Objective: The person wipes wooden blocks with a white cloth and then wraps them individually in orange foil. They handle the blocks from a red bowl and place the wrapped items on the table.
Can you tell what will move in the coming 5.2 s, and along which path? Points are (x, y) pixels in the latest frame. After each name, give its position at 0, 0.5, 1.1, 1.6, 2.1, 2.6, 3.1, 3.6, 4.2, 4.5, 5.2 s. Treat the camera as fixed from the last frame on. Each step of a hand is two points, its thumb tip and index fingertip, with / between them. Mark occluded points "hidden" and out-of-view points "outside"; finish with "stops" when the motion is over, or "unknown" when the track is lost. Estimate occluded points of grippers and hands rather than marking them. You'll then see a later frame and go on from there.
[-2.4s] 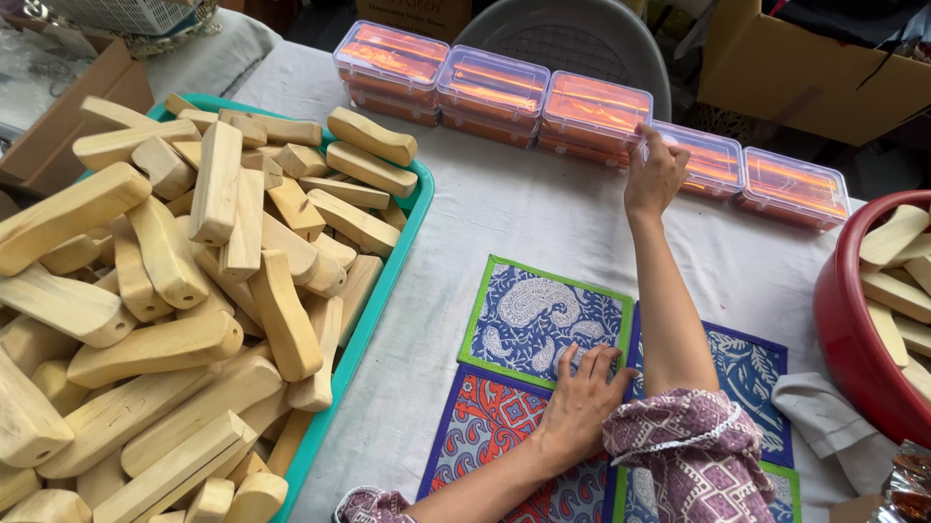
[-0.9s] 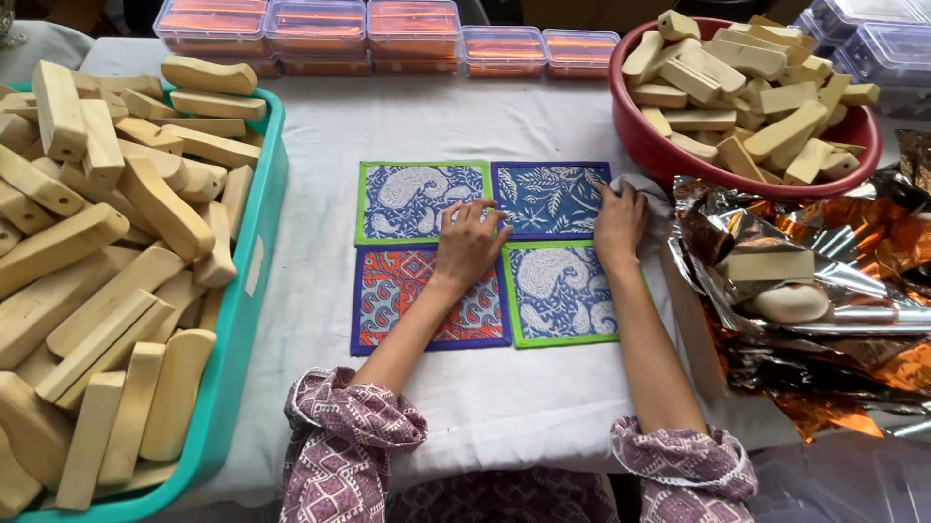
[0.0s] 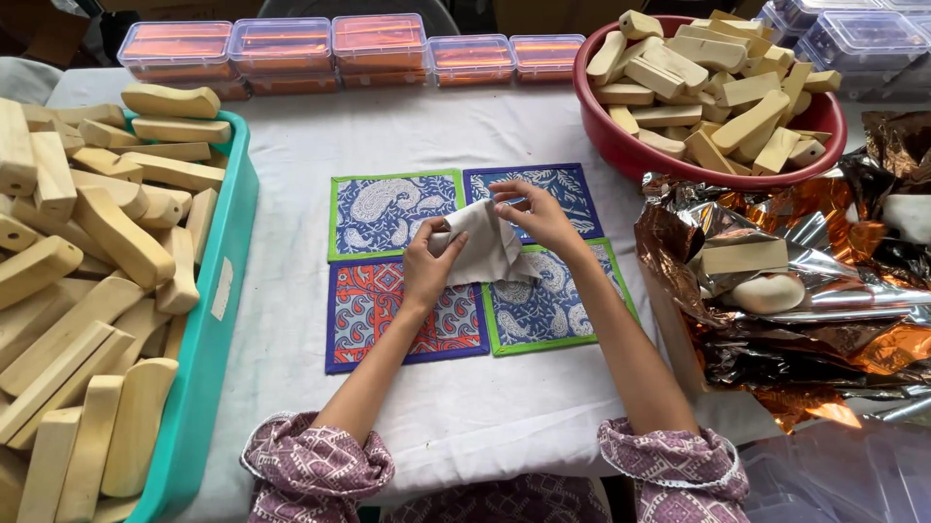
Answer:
white cloth: (483, 244) (491, 244) (495, 249) (496, 251) (495, 252) (434, 226) (442, 223) (436, 221) (439, 222) (432, 219) (492, 175)
curved wooden block: (751, 119) (751, 119) (751, 119) (754, 118) (843, 82) (543, 197) (505, 292) stops
curved wooden block: hidden hidden hidden hidden (768, 132) (768, 132) (768, 124) (782, 116) (638, 34) (487, 211) (467, 234)
left hand: (466, 236)/(453, 225) (473, 239)/(446, 210) (470, 244)/(447, 216) (468, 246)/(449, 219) (469, 246)/(450, 218) (394, 234)/(390, 223) (411, 230)/(408, 221) (412, 229)/(408, 220) (413, 224)/(410, 215) (403, 220)/(396, 210) (449, 240)/(436, 221)
right hand: (496, 210)/(490, 187) (522, 160)/(541, 129) (730, 145)/(814, 119) (719, 152)/(801, 99) (841, 116)/(830, 106) (612, 177)/(591, 171) (736, 138)/(785, 102) (726, 142)/(756, 129) (619, 84)/(630, 78) (486, 223)/(484, 215) (522, 171)/(516, 152)

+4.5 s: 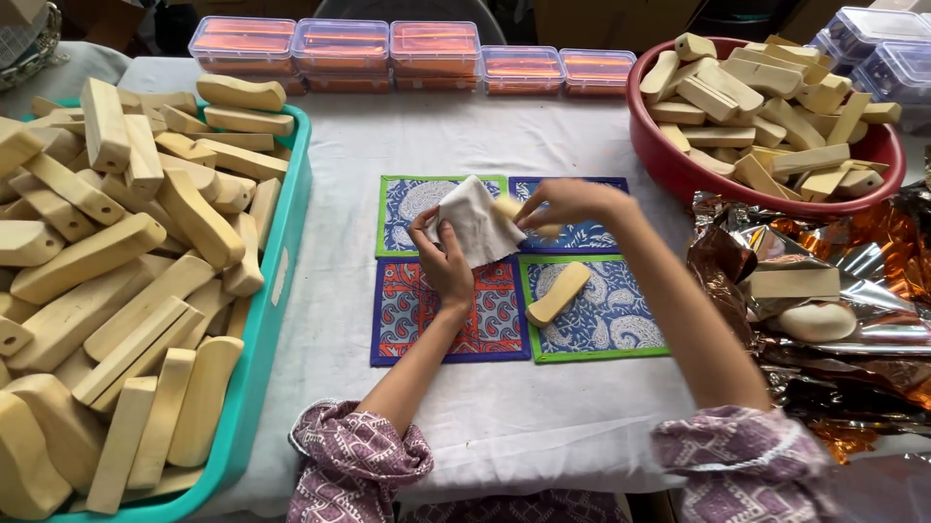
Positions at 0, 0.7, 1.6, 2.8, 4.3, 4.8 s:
white cloth: (477, 221) (536, 182) (508, 208) (505, 206) (536, 191) (518, 203)
curved wooden block: (527, 216) (513, 237) (494, 240) hidden hidden hidden
left hand: (442, 221)/(435, 211) (490, 242)/(479, 223) (519, 258)/(497, 224) (524, 269)/(477, 202) (497, 230)/(480, 204) (491, 228)/(478, 207)
right hand: (522, 229)/(519, 222) (562, 180)/(558, 161) (521, 199)/(514, 178) (534, 188)/(519, 178) (567, 187)/(546, 192) (540, 206)/(524, 211)

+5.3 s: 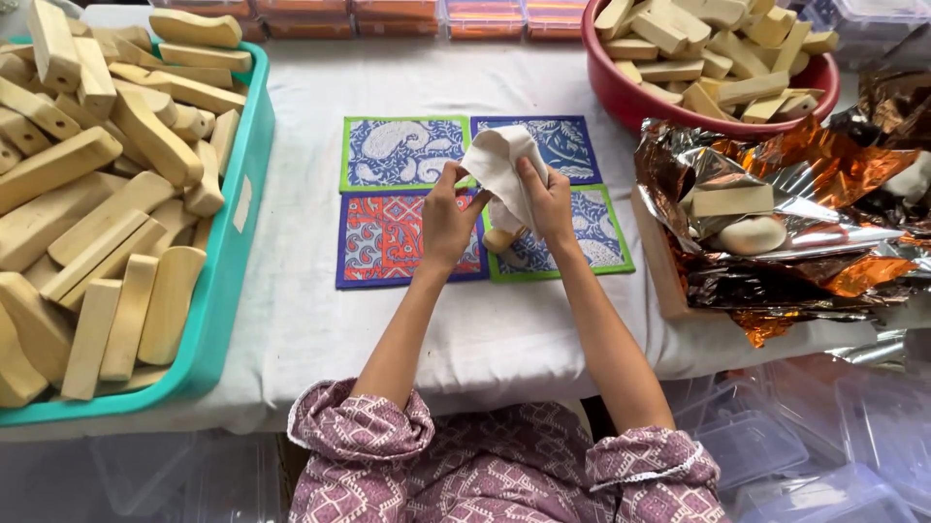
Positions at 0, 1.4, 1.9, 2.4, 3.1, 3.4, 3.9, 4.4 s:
white cloth: (503, 167) (498, 165) (510, 168) (546, 151) (509, 168) (507, 167) (504, 172) (565, 144)
curved wooden block: (503, 235) (503, 235) (503, 235) (503, 235) (503, 235) (503, 235) (503, 235) (515, 213)
curved wooden block: hidden (508, 131) (489, 189) (506, 190) (489, 159) (481, 144) (469, 202) (460, 193)
left hand: (492, 192)/(470, 174) (507, 196)/(470, 156) (483, 180)/(474, 159) (508, 191)/(503, 173) (509, 211)/(481, 152) (514, 214)/(481, 150) (493, 199)/(460, 145) (527, 234)/(505, 205)
right hand: (525, 161)/(512, 168) (517, 164)/(514, 151) (522, 165)/(511, 170) (556, 153)/(545, 153) (525, 167)/(516, 157) (520, 165)/(516, 160) (517, 165)/(512, 167) (599, 145)/(593, 128)

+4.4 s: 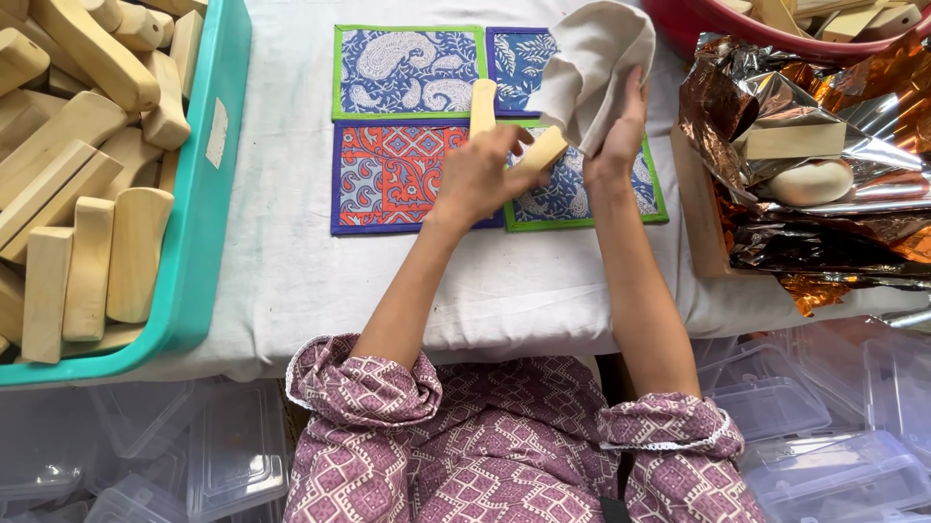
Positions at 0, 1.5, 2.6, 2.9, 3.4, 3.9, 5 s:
white cloth: (596, 73) (511, 84) (560, 84) (538, 90) (541, 97) (561, 84) (556, 80)
curved wooden block: (540, 153) (510, 108) (556, 140) (551, 144) (543, 132) (553, 111) (521, 120)
left hand: (546, 179)/(524, 144) (542, 143)/(466, 53) (556, 182)/(555, 125) (561, 188)/(537, 93) (552, 175)/(526, 85) (555, 174)/(548, 110) (512, 121)/(491, 76)
right hand: (638, 74)/(631, 54) (525, 105)/(519, 76) (591, 76)/(587, 63) (573, 82)/(562, 64) (570, 91)/(544, 81) (580, 88)/(566, 76) (560, 89)/(554, 80)

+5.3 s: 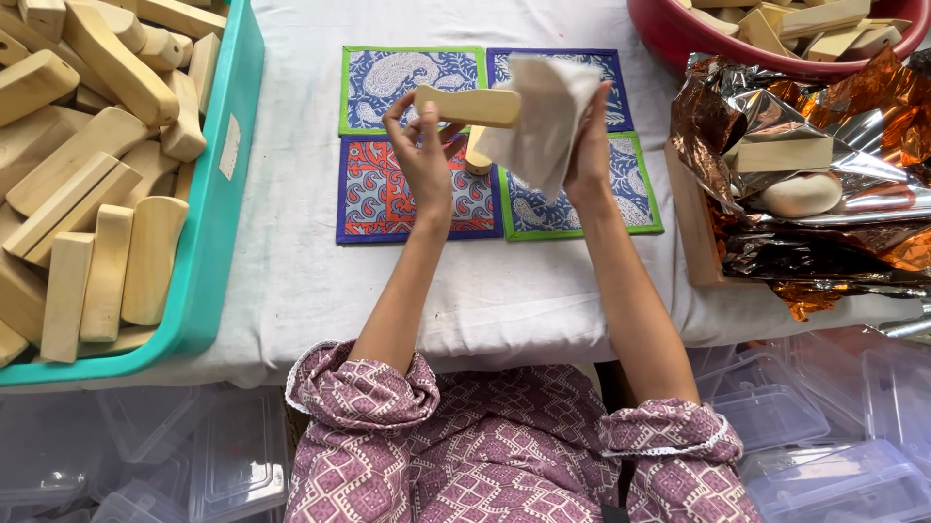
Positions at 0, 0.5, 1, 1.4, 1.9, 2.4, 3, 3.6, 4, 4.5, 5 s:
white cloth: (547, 119) (573, 114) (567, 102) (569, 106) (642, 34) (748, 21) stops
curved wooden block: (468, 106) (579, 155) (559, 133) (540, 121) (473, 100) (490, 115) (532, 108) (553, 122) (539, 120) (540, 123) (531, 129)
curved wooden block: (479, 148) (479, 148) (479, 148) (479, 148) (479, 148) (479, 148) (470, 127) (492, 97) (515, 94) (526, 113) (513, 123)
left hand: (428, 105)/(415, 94) (569, 196)/(561, 172) (561, 199)/(552, 124) (546, 172)/(532, 120) (466, 113)/(450, 99) (481, 113)/(462, 99) (509, 132)/(475, 95) (485, 122)/(477, 105) (509, 131)/(497, 100) (524, 153)/(510, 107) (516, 157)/(465, 104)
right hand: (611, 93)/(559, 80) (624, 95)/(603, 94) (582, 98)/(565, 95) (563, 123)/(573, 97) (650, 21)/(699, 5) (593, 11)/outside (536, 107)/(541, 70) (556, 98)/(544, 110) (553, 102)/(542, 95) (539, 110)/(544, 92) (527, 123)/(547, 80)

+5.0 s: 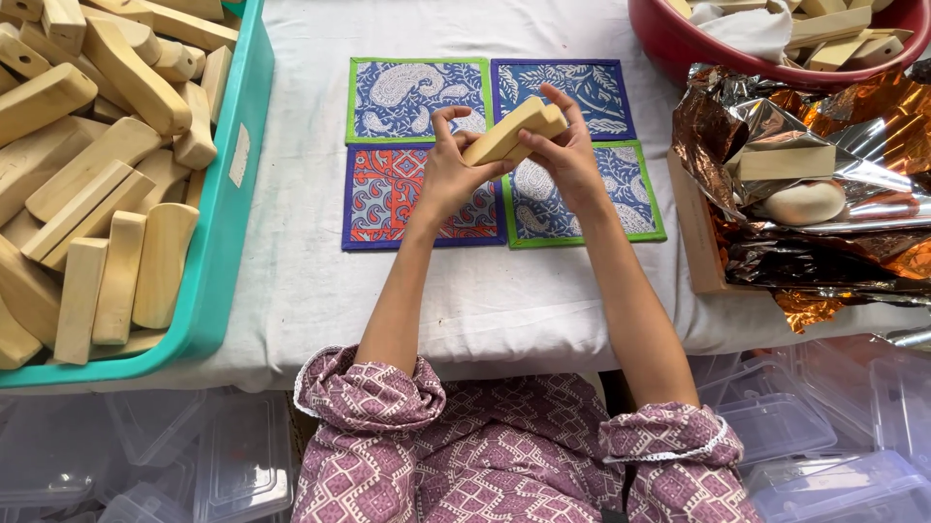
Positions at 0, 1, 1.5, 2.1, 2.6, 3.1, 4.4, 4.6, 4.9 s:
curved wooden block: (529, 137) (506, 147) stops
curved wooden block: (502, 132) (506, 166) stops
orange and silver foil sheet: (848, 167) (848, 167) (848, 167) (848, 167) (848, 167) (848, 167) (800, 126) (798, 118) (856, 56)
left hand: (515, 164)/(465, 112) (475, 176)/(477, 137) (472, 169)/(476, 137) (470, 165)/(469, 136) (474, 172)/(471, 132) (475, 170)/(478, 134) (481, 143)/(476, 129) stops
right hand: (526, 131)/(545, 88) (530, 165)/(526, 127) (531, 171)/(527, 130) (531, 165)/(532, 125) (532, 170)/(532, 131) (533, 171)/(531, 129) (783, 150)/(809, 136) (813, 135)/(823, 129) outside

